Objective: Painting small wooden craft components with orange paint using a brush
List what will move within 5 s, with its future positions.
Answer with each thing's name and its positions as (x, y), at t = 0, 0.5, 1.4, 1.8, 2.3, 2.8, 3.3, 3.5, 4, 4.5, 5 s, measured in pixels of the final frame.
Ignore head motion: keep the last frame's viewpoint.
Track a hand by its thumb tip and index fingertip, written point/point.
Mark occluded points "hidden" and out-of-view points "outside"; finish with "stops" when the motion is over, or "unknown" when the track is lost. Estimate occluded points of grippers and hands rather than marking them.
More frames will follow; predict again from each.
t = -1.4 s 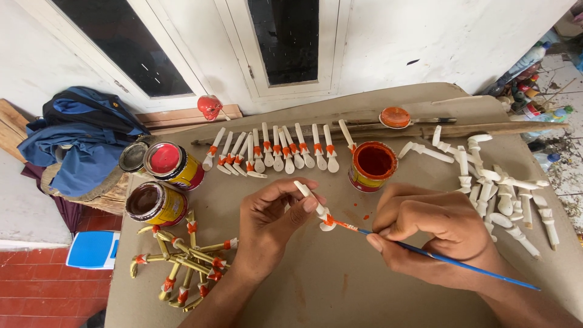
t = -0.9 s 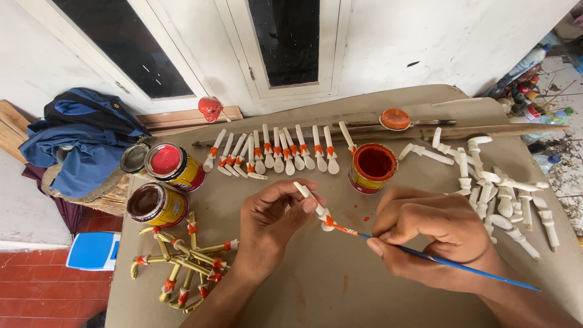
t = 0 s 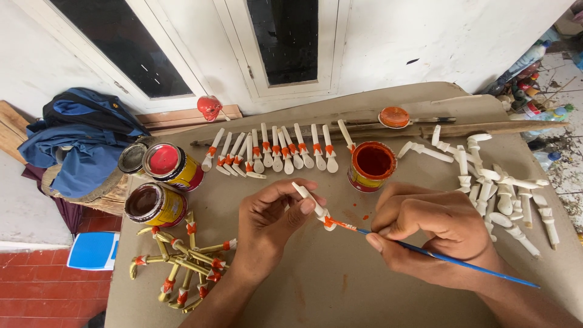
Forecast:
blue-handled paintbrush: (432, 253) (432, 254) (434, 253) (436, 253) (434, 254) (446, 252) (438, 254) stops

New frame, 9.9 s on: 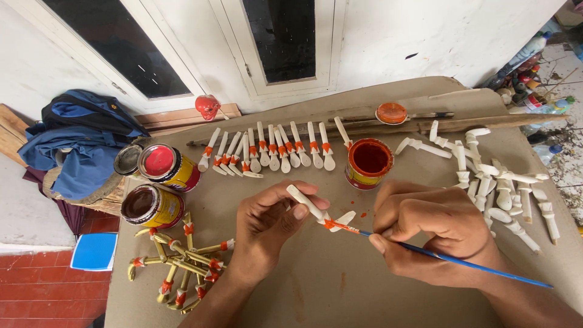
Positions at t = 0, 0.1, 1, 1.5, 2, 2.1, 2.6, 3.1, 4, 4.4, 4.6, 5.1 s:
blue-handled paintbrush: (438, 255) (438, 253) (439, 253) (442, 254) (443, 252) (444, 256) (438, 258) (458, 245) (430, 258) stops
carved wooden puppet limb with orange band: (314, 210) (314, 211) (313, 209) (313, 211) (313, 210) (314, 210) (315, 209) (314, 209) (313, 229) stops
left hand: (307, 207)/(317, 193) (306, 208)/(317, 193) (306, 209)/(316, 193) (307, 209)/(317, 193) (305, 208)/(315, 192) (306, 209)/(316, 194) (306, 208)/(316, 192) (307, 207)/(314, 194) (322, 216)/(302, 216) stops
right hand: (368, 236)/(406, 242) (368, 237)/(404, 242) (369, 236)/(408, 242) (369, 233)/(411, 242) (371, 230)/(413, 238) (371, 239)/(404, 244) (367, 238)/(406, 244) (383, 229)/(424, 231) (363, 253)/(397, 249) (362, 251)/(396, 250) (360, 250)/(393, 248) (360, 249)/(398, 251)

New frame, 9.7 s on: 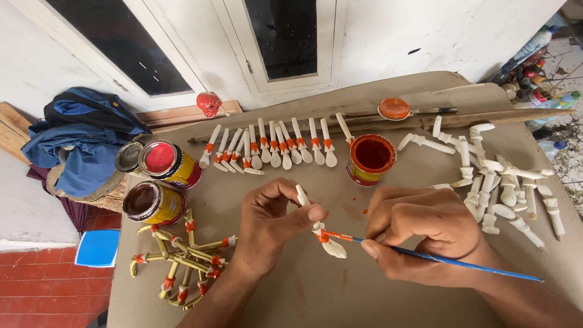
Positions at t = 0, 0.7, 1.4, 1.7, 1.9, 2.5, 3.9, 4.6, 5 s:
right hand: (361, 243)/(392, 248) (360, 242)/(394, 251) (363, 242)/(394, 251) (361, 243)/(393, 251) (364, 243)/(398, 252) (365, 243)/(400, 252) (364, 250)/(403, 256) (358, 242)/(400, 251) (362, 238)/(402, 245)

